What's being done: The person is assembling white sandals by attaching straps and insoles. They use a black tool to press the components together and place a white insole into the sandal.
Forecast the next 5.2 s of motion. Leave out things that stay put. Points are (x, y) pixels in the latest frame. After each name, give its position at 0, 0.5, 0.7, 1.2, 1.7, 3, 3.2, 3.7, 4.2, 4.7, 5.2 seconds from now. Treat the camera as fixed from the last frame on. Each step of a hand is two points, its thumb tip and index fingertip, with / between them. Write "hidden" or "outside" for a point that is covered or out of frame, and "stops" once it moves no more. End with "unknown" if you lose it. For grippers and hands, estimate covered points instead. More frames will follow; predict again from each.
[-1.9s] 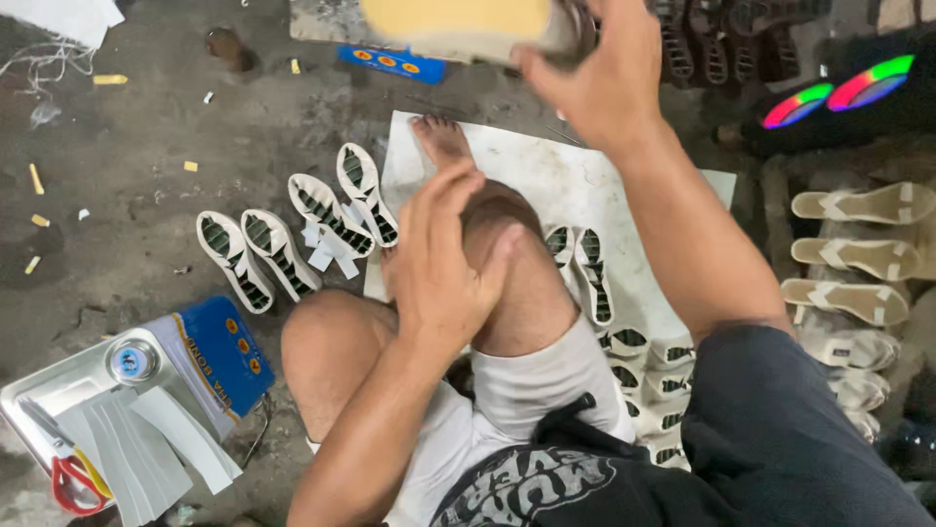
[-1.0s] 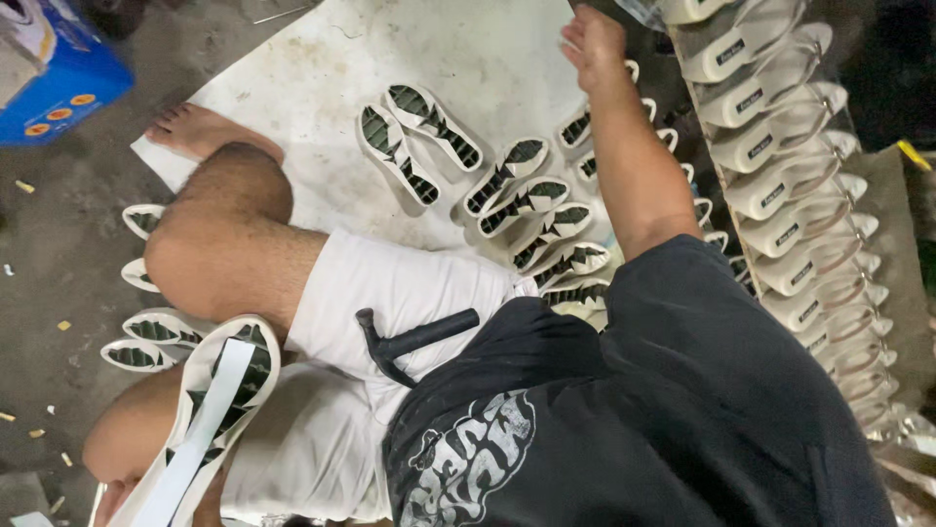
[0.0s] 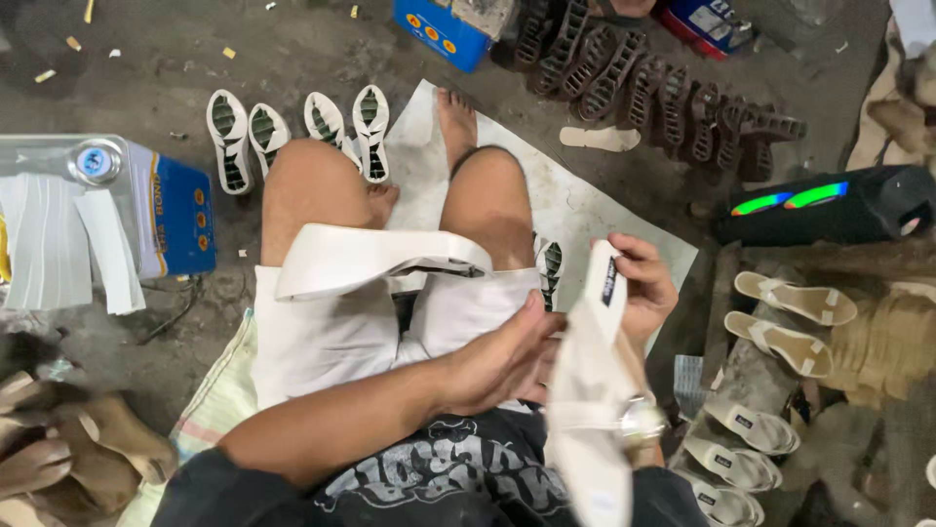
white wedge sole: (377, 258) (377, 258) (377, 258) (377, 258) (377, 258) (377, 258) (377, 258) (377, 258) (377, 258) (377, 258) (391, 289)
white buckled sandal upper with insole: (592, 384) (458, 239) (452, 196) outside outside hidden hidden hidden hidden (523, 276) (598, 301)
left hand: (536, 294)/(592, 324) (464, 329)/(435, 201) (436, 287)/(403, 129) (373, 148)/(360, 134) (367, 126)/(355, 117) (376, 118)/(360, 112) (377, 116)/(358, 110) (382, 115)/(366, 108) (380, 122)/(352, 78) (424, 432)/(474, 274) (296, 331)/(232, 289)
right hand: (606, 272)/(622, 263) (513, 311)/(515, 277) (501, 259)/(513, 228) (491, 38)/(495, 9) (396, 25)/outside unknown

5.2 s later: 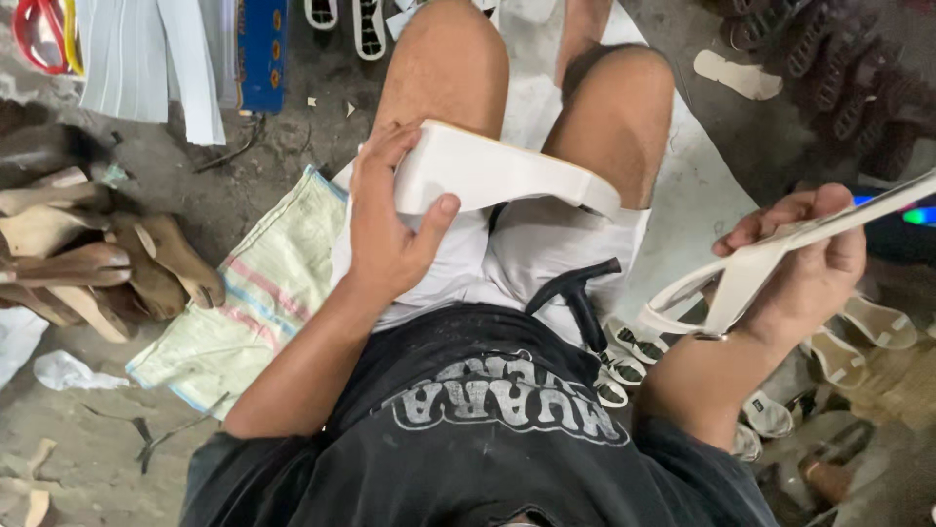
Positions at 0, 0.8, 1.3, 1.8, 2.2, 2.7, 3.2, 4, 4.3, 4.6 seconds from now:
white wedge sole: (497, 176) (574, 133) (586, 135) (587, 123) (587, 121) (570, 139) (562, 180) (556, 188) (591, 107) (600, 194)
white buckled sandal upper with insole: (775, 263) (773, 240) (629, 234) (606, 205) (603, 201) (613, 198) (600, 219) (596, 224) (640, 153) (657, 185)
left hand: (457, 192)/(408, 123) (619, 72)/outside (592, 100)/(638, 57) (579, 118)/(627, 66) (587, 124)/(626, 63) (618, 124)/(623, 87) (613, 160)/(605, 128) (590, 182)/(580, 143) (511, 132)/(495, 100) (557, 277)/(543, 246)
right hand: (813, 232)/(814, 208) (794, 239)/(833, 196) (651, 228)/(680, 183) (626, 201)/(652, 155) (622, 199)/(650, 150) (615, 201)/(634, 157) (602, 219)/(617, 191) (628, 225)/(638, 184) (706, 185)/(719, 149) (736, 144)/(737, 126)

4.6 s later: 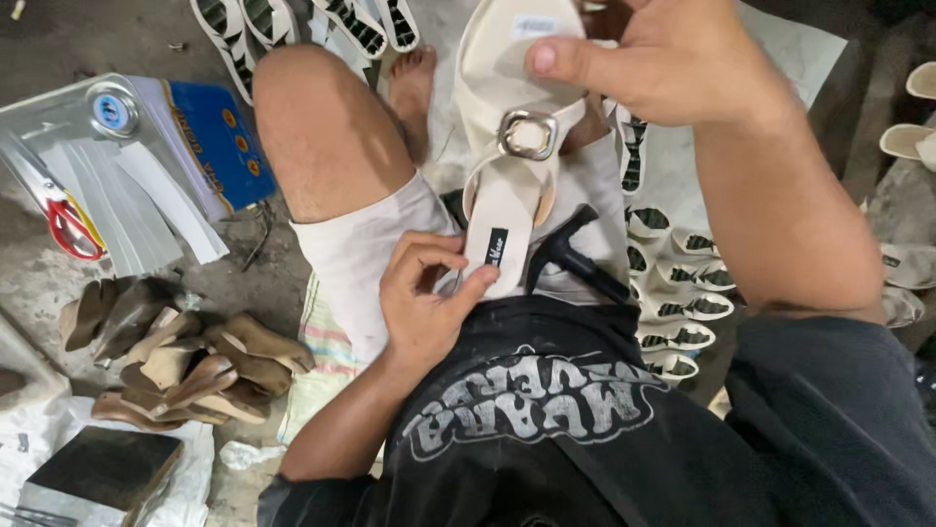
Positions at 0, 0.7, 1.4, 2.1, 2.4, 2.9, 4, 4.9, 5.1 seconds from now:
white wedge sole: (505, 154) (454, 216) (458, 215) (442, 248) (446, 232) (469, 220) (481, 146) (456, 122) (461, 132)
white buckled sandal upper with insole: (515, 143) (481, 227) (479, 225) (472, 247) (475, 245) (490, 243) (480, 142) (462, 115) (465, 130)
left hand: (487, 274)/(455, 254) (499, 272)/(431, 203) (491, 271)/(427, 203) (459, 231)/(427, 177) (462, 229)/(427, 169) (484, 232)/(446, 166) (428, 129)/(391, 83) (442, 125)/(409, 57) (445, 128)/(413, 76)
right hand: (547, 68)/(546, 41) (474, 182)/(468, 154) (469, 183)/(478, 158) (464, 198)/(461, 171) (465, 197)/(467, 158) (502, 174)/(511, 129) (546, 167)/(538, 101) (504, 154)/(491, 115) (492, 157)/(479, 140)

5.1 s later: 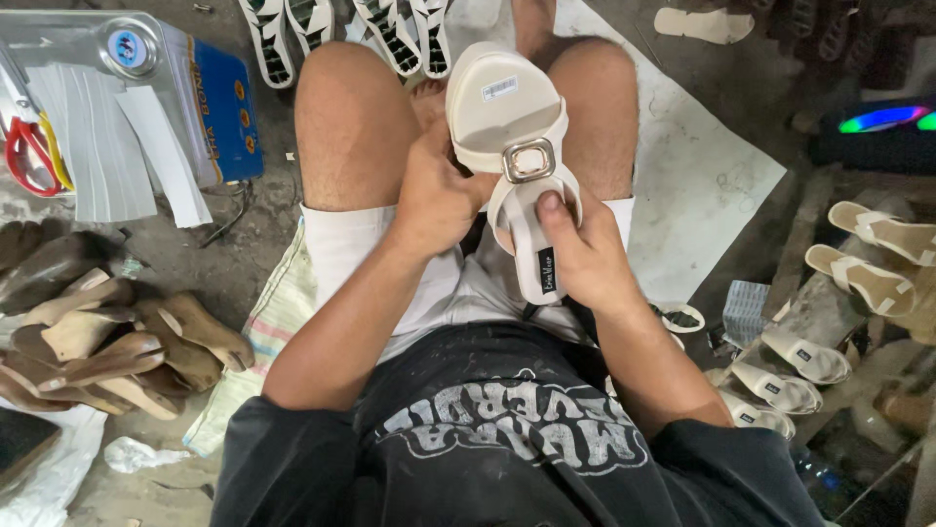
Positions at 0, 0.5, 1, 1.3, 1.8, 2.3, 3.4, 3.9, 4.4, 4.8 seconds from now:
white wedge sole: (519, 173) (507, 181) (503, 214) (508, 307) (453, 231) (434, 272) (441, 266) (453, 261) (614, 225) (612, 191)
white buckled sandal upper with insole: (524, 173) (514, 189) (514, 226) (535, 332) (488, 250) (465, 264) (471, 259) (490, 268) (649, 205) (647, 193)
black hammer: (576, 313) (576, 313) (576, 313) (575, 302) (573, 285) (548, 257) (538, 221) (596, 185) (753, 342) (733, 373)
left hand: (508, 166)/(492, 113) (506, 152)/(487, 118) (501, 190)/(495, 117) (474, 207)/(556, 151) (454, 173)/(447, 129) (460, 152)/(448, 145) (493, 187)/(448, 150) (503, 258)/(487, 167) (620, 253)/(663, 168) (628, 253)/(665, 226)
right hand: (544, 202)/(529, 185) (533, 207)/(523, 191) (547, 238)/(541, 196) (559, 295)/(541, 220) (571, 312)/(573, 261) (506, 252)/(509, 239) (483, 216)/(487, 203) (525, 185)/(520, 167) (648, 293)/(668, 274) (653, 335)/(664, 321)

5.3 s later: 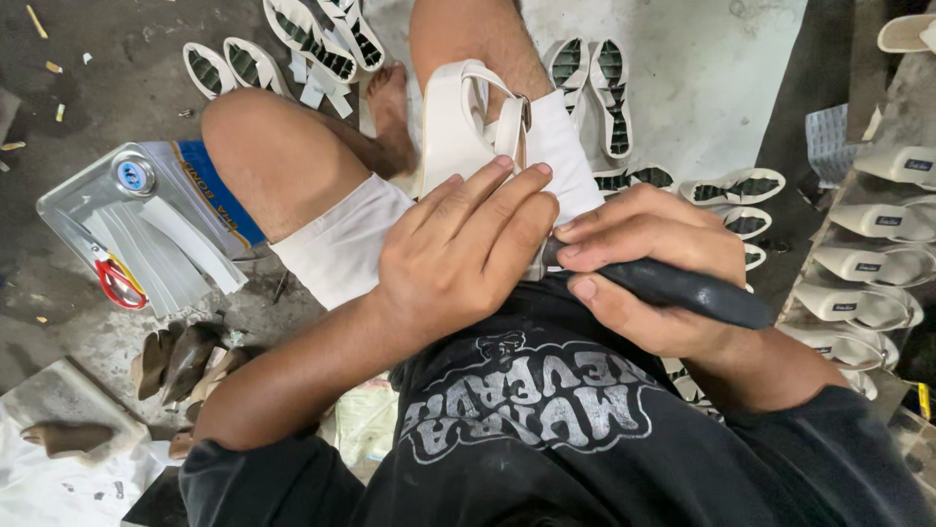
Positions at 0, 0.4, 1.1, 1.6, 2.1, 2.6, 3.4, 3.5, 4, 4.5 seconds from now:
white wedge sole: (461, 146) (463, 144) (464, 148) (469, 209) (436, 206) (433, 202) (443, 200) (447, 202) (445, 203) (459, 191)
white buckled sandal upper with insole: (502, 129) (504, 127) (504, 131) (486, 186) (457, 181) (460, 175) (471, 178) (475, 180) (472, 177) (499, 183)
black hammer: (661, 285) (657, 288) (660, 315) (601, 317) (595, 278) (573, 245) (563, 216) (562, 207) (554, 182) (546, 183)
left hand: (530, 210)/(540, 190) (526, 228)/(537, 210) (531, 212)/(546, 185) (491, 256)/(506, 218) (486, 246)/(487, 225) (493, 245)/(495, 228) (487, 242)/(490, 220) (487, 242)/(492, 220) (470, 233)/(491, 215) (485, 248)/(473, 209)
right hand: (577, 280)/(579, 255) (567, 289)/(562, 266) (567, 297)/(578, 268) (540, 325)/(563, 276) (544, 278)/(543, 264) (524, 251)/(521, 236) (516, 244)/(508, 228) (514, 240)/(508, 225) (510, 223)/(512, 207) (514, 236)/(506, 200)

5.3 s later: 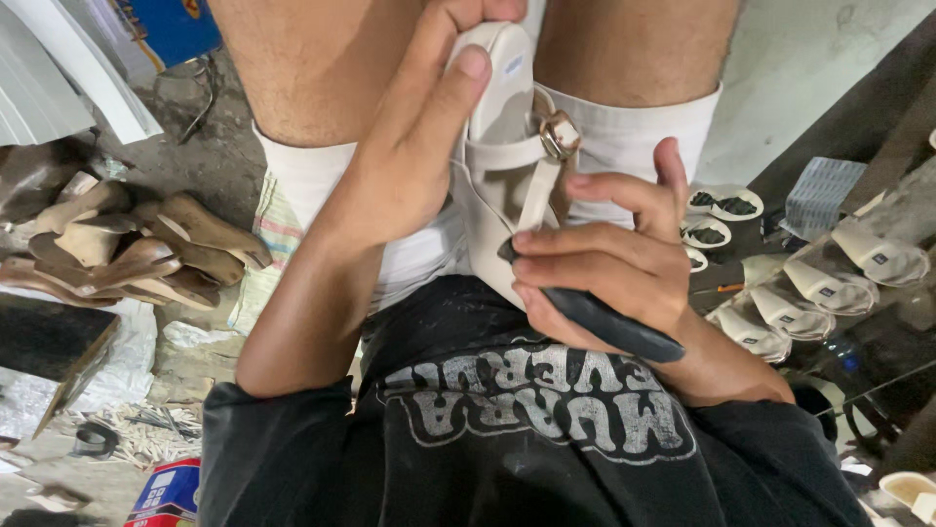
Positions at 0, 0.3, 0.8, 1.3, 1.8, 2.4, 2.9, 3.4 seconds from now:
white wedge sole: (490, 183) (469, 188) (473, 200) (409, 203) (405, 222) (425, 222) (491, 250) (733, 311)
white buckled sandal upper with insole: (524, 154) (503, 156) (497, 145) (442, 198) (436, 207) (462, 216) (549, 260) (882, 245)
black hammer: (597, 312) (577, 259) (581, 211) (610, 292) (547, 247) (572, 195) (753, 288) outside
left hand: (487, 58)/(510, 27) (461, 70)/(482, 33) (447, 71)/(475, 42) (408, 140)/(449, 78) (404, 101)/(451, 72) (404, 109)/(454, 81) (537, 302)/(509, 161) (738, 325)/(864, 353)
right hand: (524, 279)/(535, 266) (507, 237)/(518, 224) (495, 202)/(507, 175) (506, 262)/(532, 232) (467, 226)/(495, 198) (481, 174)/(503, 147) (633, 278)/(640, 249) (797, 444)/(850, 433)

